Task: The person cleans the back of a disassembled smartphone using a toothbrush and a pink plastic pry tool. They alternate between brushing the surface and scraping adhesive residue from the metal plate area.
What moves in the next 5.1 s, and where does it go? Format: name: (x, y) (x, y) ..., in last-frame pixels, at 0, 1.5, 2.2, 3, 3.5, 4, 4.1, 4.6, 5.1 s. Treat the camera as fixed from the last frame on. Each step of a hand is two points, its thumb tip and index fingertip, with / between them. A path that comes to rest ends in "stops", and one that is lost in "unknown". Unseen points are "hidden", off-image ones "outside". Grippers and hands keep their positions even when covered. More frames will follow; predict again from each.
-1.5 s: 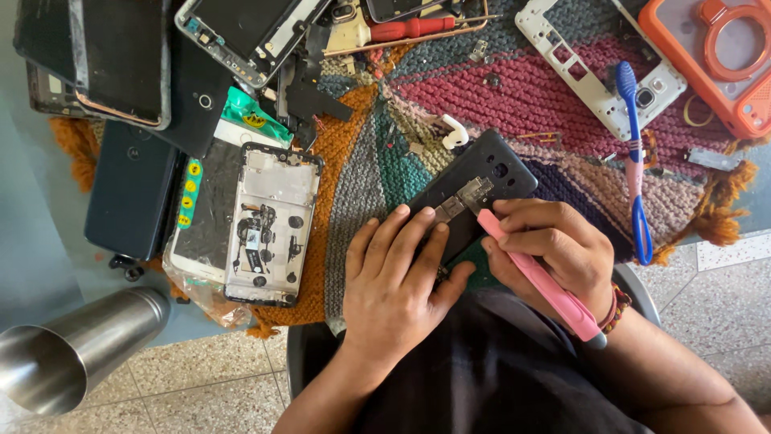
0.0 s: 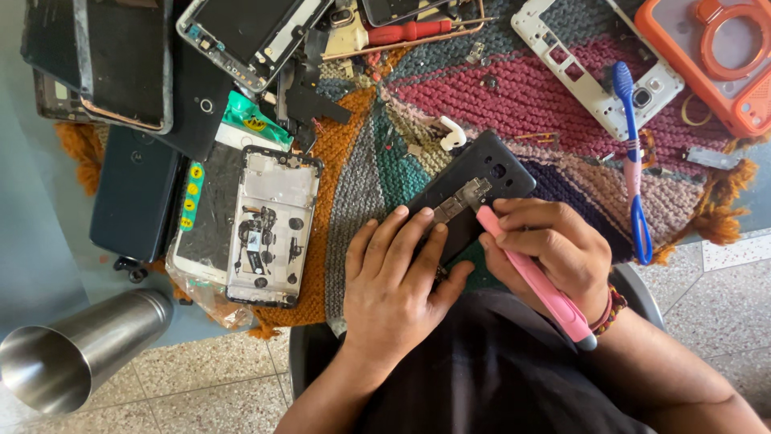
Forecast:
pink utility knife: (535, 276) (544, 279) (570, 178) (535, 91) stops
blue and pink toothbrush: (634, 162) (634, 162) (634, 162) (659, 156) (526, 239) (527, 237) (516, 243) (629, 185) (552, 213)
left hand: (466, 261)/(440, 230) (437, 281)/(417, 243) (442, 287)/(426, 258) (450, 282)/(435, 259) (451, 278)/(432, 244) stops
right hand: (483, 236)/(506, 237) (488, 238)/(510, 237) (550, 199)/(551, 182) (647, 174)/(666, 159) (537, 261)/(519, 236) (539, 261)/(509, 236) (538, 260)/(512, 246) (636, 193)/(634, 181) (568, 237)/(543, 217)

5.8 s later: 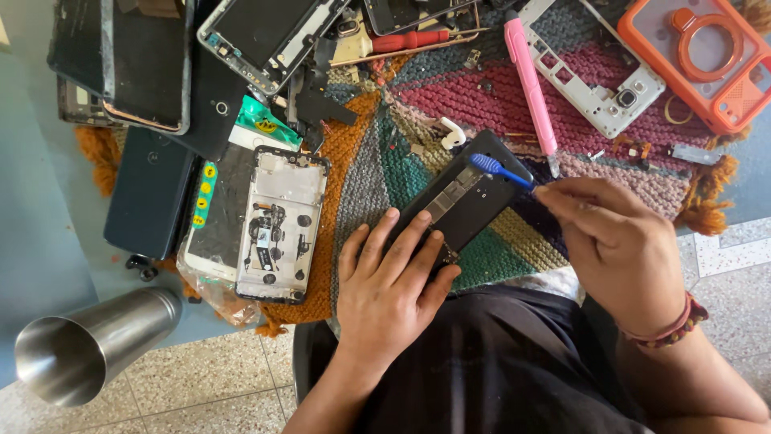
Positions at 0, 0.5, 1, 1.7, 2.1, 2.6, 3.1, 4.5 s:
blue and pink toothbrush: (549, 197) (550, 196) (545, 209) (530, 226) (543, 214) (545, 211) (541, 210) (513, 234)
right hand: (563, 223)/(536, 202) (558, 216)/(537, 198) (554, 229)/(534, 208) (546, 240)/(524, 215) (550, 238)/(527, 213) (555, 235)/(529, 211) (548, 236)/(522, 212) (523, 258)/(502, 237)

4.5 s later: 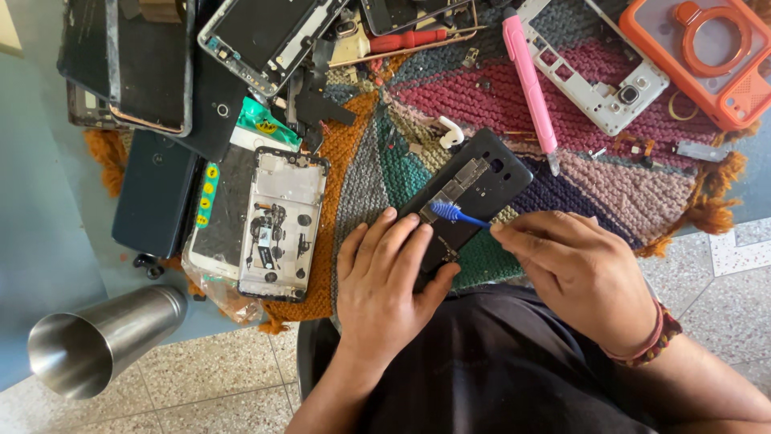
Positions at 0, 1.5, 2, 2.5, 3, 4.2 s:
blue and pink toothbrush: (508, 231) (521, 262) (531, 266) (518, 268) (522, 253) (527, 220)
left hand: (453, 261)/(424, 225) (454, 260)/(406, 207) (455, 261)/(407, 208) (454, 263)/(409, 207) (456, 263)/(409, 207) (457, 266)/(398, 205)
right hand: (519, 256)/(497, 234) (536, 279)/(506, 265) (544, 280)/(514, 265) (529, 285)/(501, 267) (535, 266)/(508, 250) (531, 238)/(514, 217)

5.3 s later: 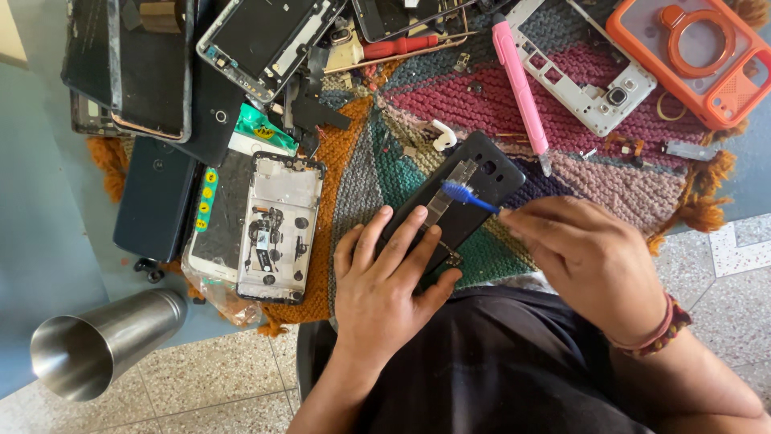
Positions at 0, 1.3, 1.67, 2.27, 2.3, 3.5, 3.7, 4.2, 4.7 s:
blue and pink toothbrush: (519, 219) (580, 200) (535, 208) hidden hidden (650, 160) (640, 163) (605, 170) (598, 177)
right hand: (529, 234)/(509, 216) (581, 214)/(585, 191) (528, 225)/(519, 200) (697, 170)/(713, 151) (699, 170)/(715, 150) (647, 177)/(668, 150) (635, 179)/(649, 155) (607, 187)/(613, 160) (596, 190)/(598, 162)

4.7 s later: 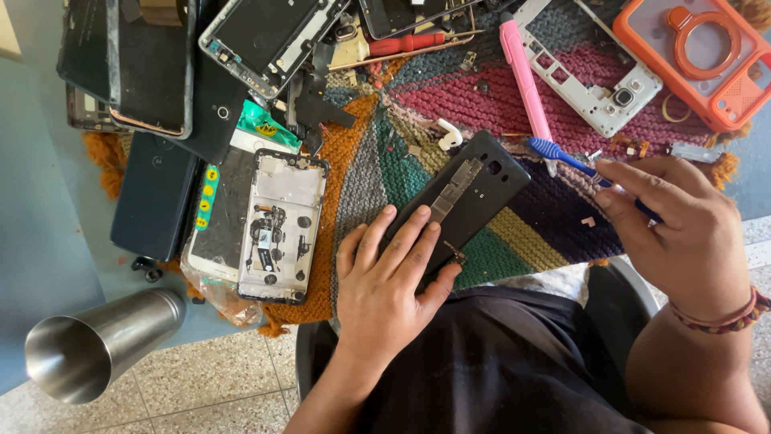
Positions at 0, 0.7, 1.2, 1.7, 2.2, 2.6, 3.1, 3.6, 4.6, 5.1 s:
pink utility knife: (528, 89) (528, 89) (528, 89) (528, 89) (528, 89) (528, 89) (528, 89) (539, 96) (599, 265) (523, 284)
blue and pink toothbrush: (605, 181) (514, 225) (508, 229) (522, 215) (651, 140) (642, 127) (652, 125) stops
right hand: (601, 194)/(604, 166) (530, 240)/(503, 215) (525, 249)/(496, 221) (528, 238)/(501, 214) (648, 174)/(661, 147) (633, 152)/(657, 134) (532, 163)/(554, 128) (561, 157)/(577, 120) (516, 246)/(535, 232) (467, 252)/(475, 242)

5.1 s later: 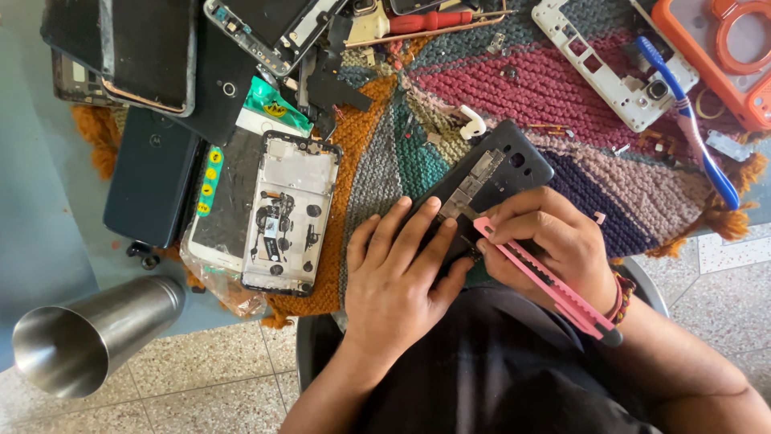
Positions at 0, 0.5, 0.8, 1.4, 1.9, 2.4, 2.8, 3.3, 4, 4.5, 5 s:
pink utility knife: (546, 281) (539, 275) (534, 276) (530, 278) (532, 277) (530, 279) (531, 277) (531, 277) (530, 275) (532, 279) (540, 287)
right hand: (485, 244)/(496, 235) (476, 243)/(491, 234) (473, 244)/(489, 238) (469, 250)/(481, 241) (470, 246)/(481, 238) (468, 247)/(479, 242) (470, 241)/(486, 236) (472, 240)/(487, 235) (473, 240)/(487, 234) (472, 246)/(485, 239) (479, 246)/(492, 242)

